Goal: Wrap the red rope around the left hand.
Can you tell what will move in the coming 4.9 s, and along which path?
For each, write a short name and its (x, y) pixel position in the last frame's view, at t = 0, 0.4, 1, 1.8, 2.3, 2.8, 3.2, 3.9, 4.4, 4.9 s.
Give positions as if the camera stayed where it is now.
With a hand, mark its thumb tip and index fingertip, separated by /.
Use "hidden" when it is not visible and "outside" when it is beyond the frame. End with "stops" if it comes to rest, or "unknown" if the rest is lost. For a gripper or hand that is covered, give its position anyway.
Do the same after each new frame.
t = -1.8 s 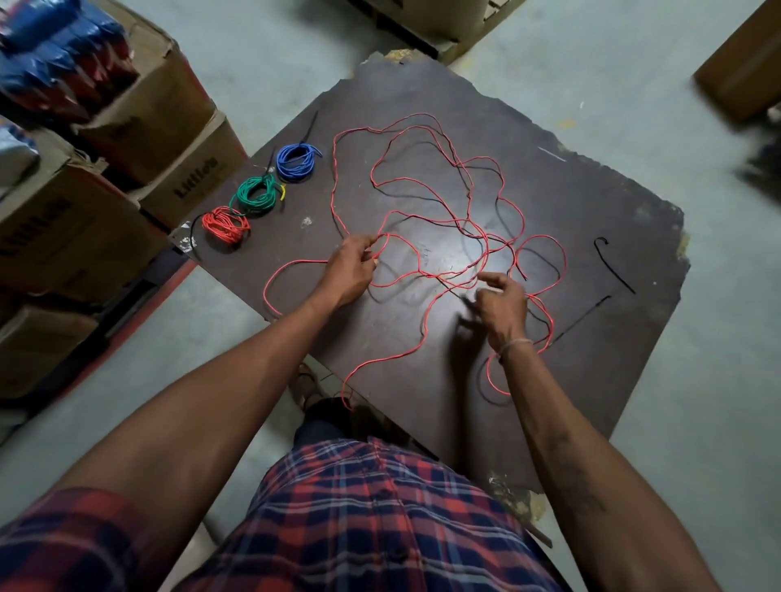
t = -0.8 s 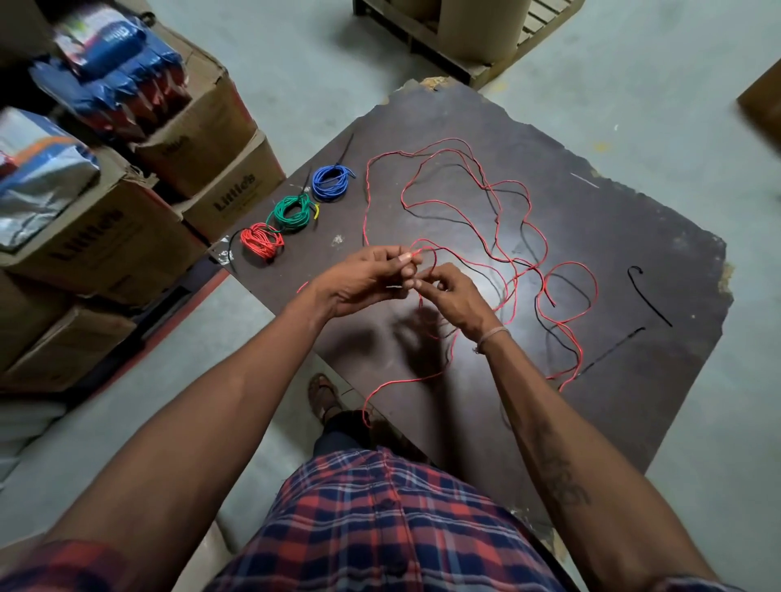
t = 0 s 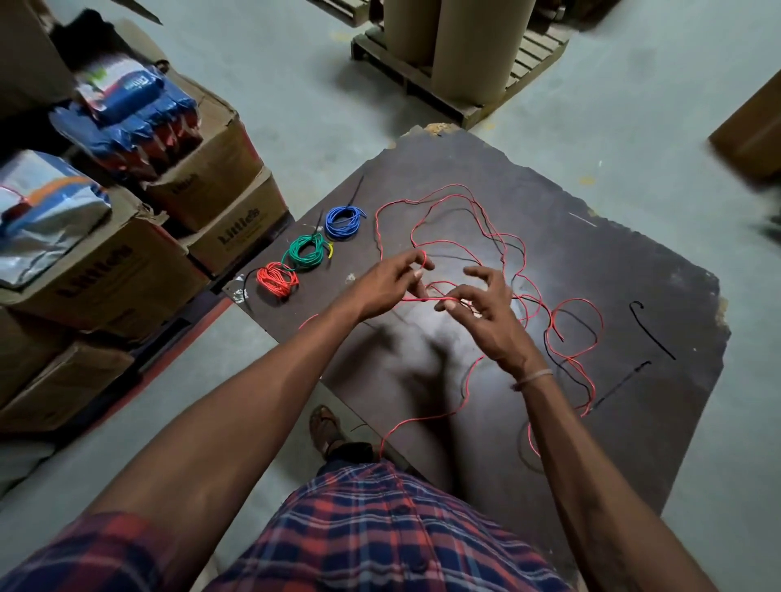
long red rope: (458, 275) (439, 265) (428, 276) (446, 258) (429, 255) (421, 256) (435, 264) (424, 242) (429, 263) (429, 259)
left hand: (418, 271)/(427, 270) (409, 282)/(429, 293) (407, 219)/(418, 205) (413, 265)/(433, 258) (416, 241)/(440, 236) (394, 228)/(396, 225) (407, 274)/(418, 286) (419, 207)/(435, 202) (427, 261)/(410, 248) (382, 239)/(395, 251)
right hand: (444, 306)/(439, 309) (455, 255)/(461, 268) (414, 325)/(417, 333) (488, 231)/(483, 233) (434, 257)/(433, 301) (430, 304)/(436, 308) (464, 238)/(472, 244) (420, 295)/(426, 313) (469, 283)/(460, 269) (476, 284)/(482, 278)

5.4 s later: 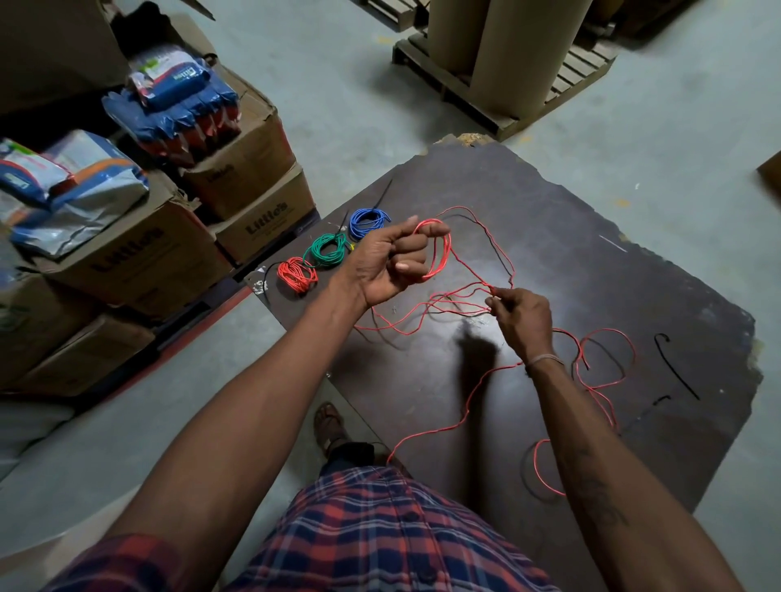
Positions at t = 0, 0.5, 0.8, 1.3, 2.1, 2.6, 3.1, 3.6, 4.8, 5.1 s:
long red rope: (442, 256) (415, 220) (414, 220) (433, 228) (446, 240) (412, 229) (426, 244) (438, 239) (441, 262) (416, 234)
left hand: (422, 224)/(449, 234) (382, 192)/(419, 187) (379, 187)/(415, 185) (405, 197)/(441, 202) (429, 205)/(463, 219) (413, 204)/(424, 220) (421, 245)/(431, 260) (427, 214)/(456, 225) (436, 242)/(470, 258) (411, 204)/(432, 221)
right hand: (490, 298)/(492, 291) (508, 327)/(516, 315) (490, 330)/(499, 323) (472, 326)/(462, 309) (452, 219)/(438, 214) (407, 288)/(400, 304) (498, 204)/(482, 209) (431, 257)/(430, 272) (454, 247)/(450, 252) (426, 283)/(420, 317)

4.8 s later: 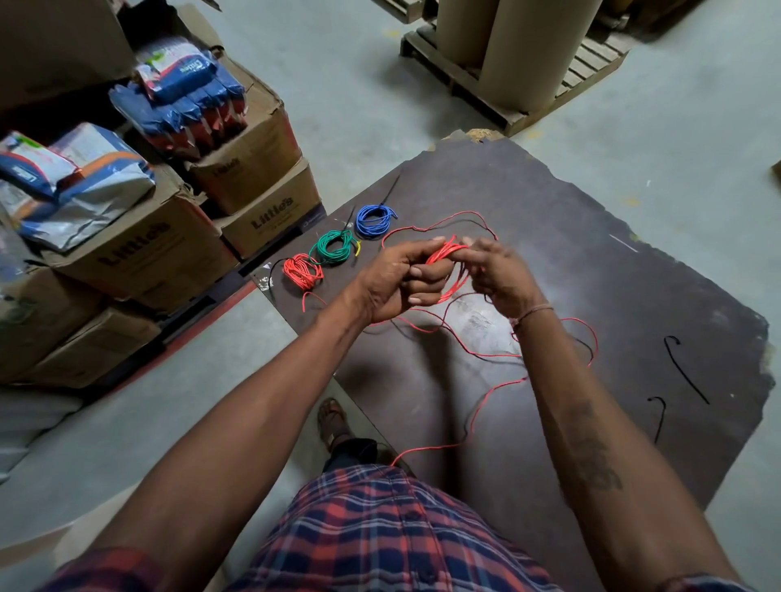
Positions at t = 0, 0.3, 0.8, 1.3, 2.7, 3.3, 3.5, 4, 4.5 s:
long red rope: (449, 262) (424, 233) (435, 257) (449, 242) (431, 225) (422, 235) (442, 265) (438, 228) (417, 182)
left hand: (445, 242)/(479, 259) (419, 203)/(440, 221) (438, 251)/(437, 274) (443, 223)/(474, 237) (427, 209)/(459, 215) (433, 243)/(430, 268) (447, 252)/(435, 291) (424, 194)/(469, 216) (389, 152)/(446, 160)
right hand: (463, 247)/(458, 252) (434, 283)/(427, 317) (510, 220)/(499, 225) (448, 261)/(442, 285) (444, 265)/(441, 325) (475, 270)/(472, 275) (502, 240)/(501, 245) (472, 271)/(466, 285) (512, 308)/(518, 320)

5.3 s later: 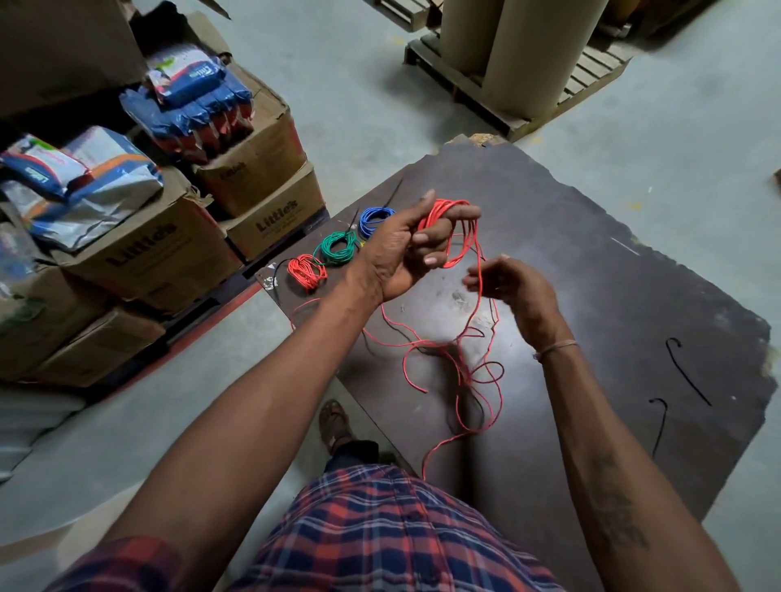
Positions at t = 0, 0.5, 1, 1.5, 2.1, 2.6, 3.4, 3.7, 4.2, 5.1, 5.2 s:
long red rope: (451, 229) (418, 226) (410, 261) (403, 276) (402, 285) (410, 284) (411, 257) (427, 276) (435, 260) (405, 232) (408, 238)
left hand: (439, 196)/(479, 219) (400, 198)/(440, 212) (393, 239)/(427, 252) (388, 255)/(421, 270) (388, 263)/(420, 279) (404, 262)/(426, 281) (403, 230)/(418, 235) (434, 270)/(428, 298) (426, 225)/(466, 250) (388, 201)/(418, 208) (405, 211)/(429, 222)
right hand: (497, 261)/(472, 278) (467, 369)/(475, 339) (455, 390)/(497, 342) (477, 353)/(483, 334) (548, 233)/(546, 229) (505, 297)/(498, 283) (444, 303)/(477, 322) (493, 258)/(505, 275) (464, 270)/(464, 268) (468, 305)/(471, 291) (469, 302)/(469, 290)

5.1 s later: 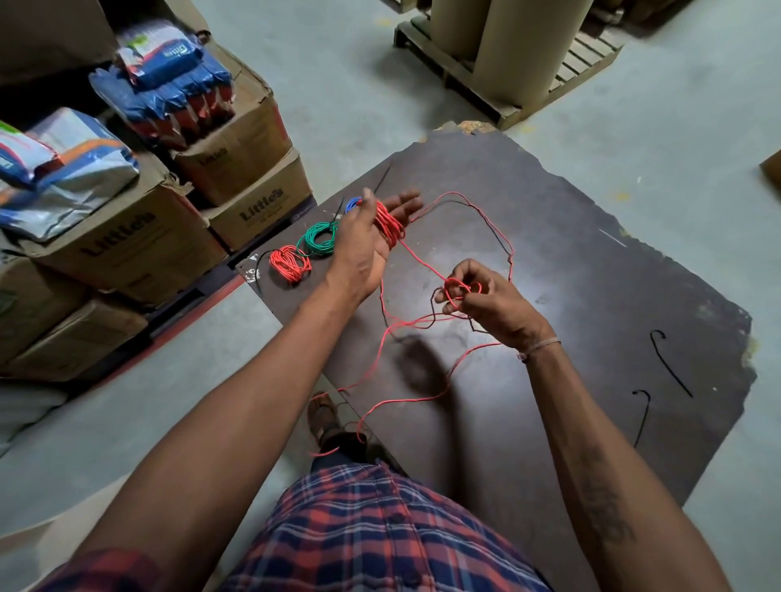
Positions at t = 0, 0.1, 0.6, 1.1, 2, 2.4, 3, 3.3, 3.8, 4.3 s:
long red rope: (388, 223) (391, 230) (393, 250) (384, 261) (398, 264) (395, 264) (375, 261) (338, 248) (376, 251) (379, 242)
left hand: (371, 192)/(402, 199) (388, 202)/(413, 213) (416, 265)/(391, 270) (395, 272)/(391, 273) (406, 271)/(407, 285) (400, 270)/(404, 286) (378, 266)/(378, 278) (345, 246)/(351, 259) (398, 262)/(385, 272) (405, 265)/(386, 265)
right hand: (453, 299)/(456, 285) (453, 297)/(454, 284) (475, 269)/(479, 271) (521, 248)/(512, 241) (430, 286)/(430, 273) (449, 287)/(445, 281) (452, 272)/(457, 277) (464, 292)/(467, 311) (475, 281)/(464, 279) (444, 257)/(452, 289)

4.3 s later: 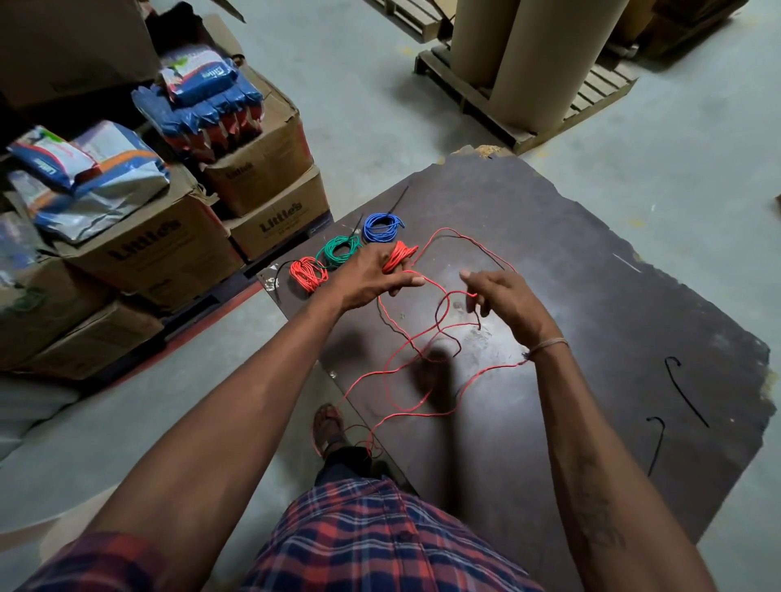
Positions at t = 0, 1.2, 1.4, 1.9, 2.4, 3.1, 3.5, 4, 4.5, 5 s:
long red rope: (399, 256) (444, 285) (417, 251) (407, 254) (453, 302) (463, 262) (487, 293) (516, 306) (525, 306) (529, 313)
left hand: (423, 280)/(405, 279) (444, 255)/(460, 290) (419, 222)/(448, 240) (427, 259)/(426, 269) (460, 282)/(465, 314) (474, 257)/(479, 287) (499, 272)/(490, 313) (524, 277)/(513, 301) (533, 280)/(521, 297) (539, 290)/(527, 305)
right hand: (462, 273)/(468, 305) (460, 270)/(459, 281) (441, 301)/(435, 317) (481, 320)/(476, 325) (502, 276)/(512, 283) (471, 289)/(475, 299) (522, 275)/(527, 282) (548, 294)/(542, 294) (526, 316)/(541, 316) (527, 322)/(543, 315)

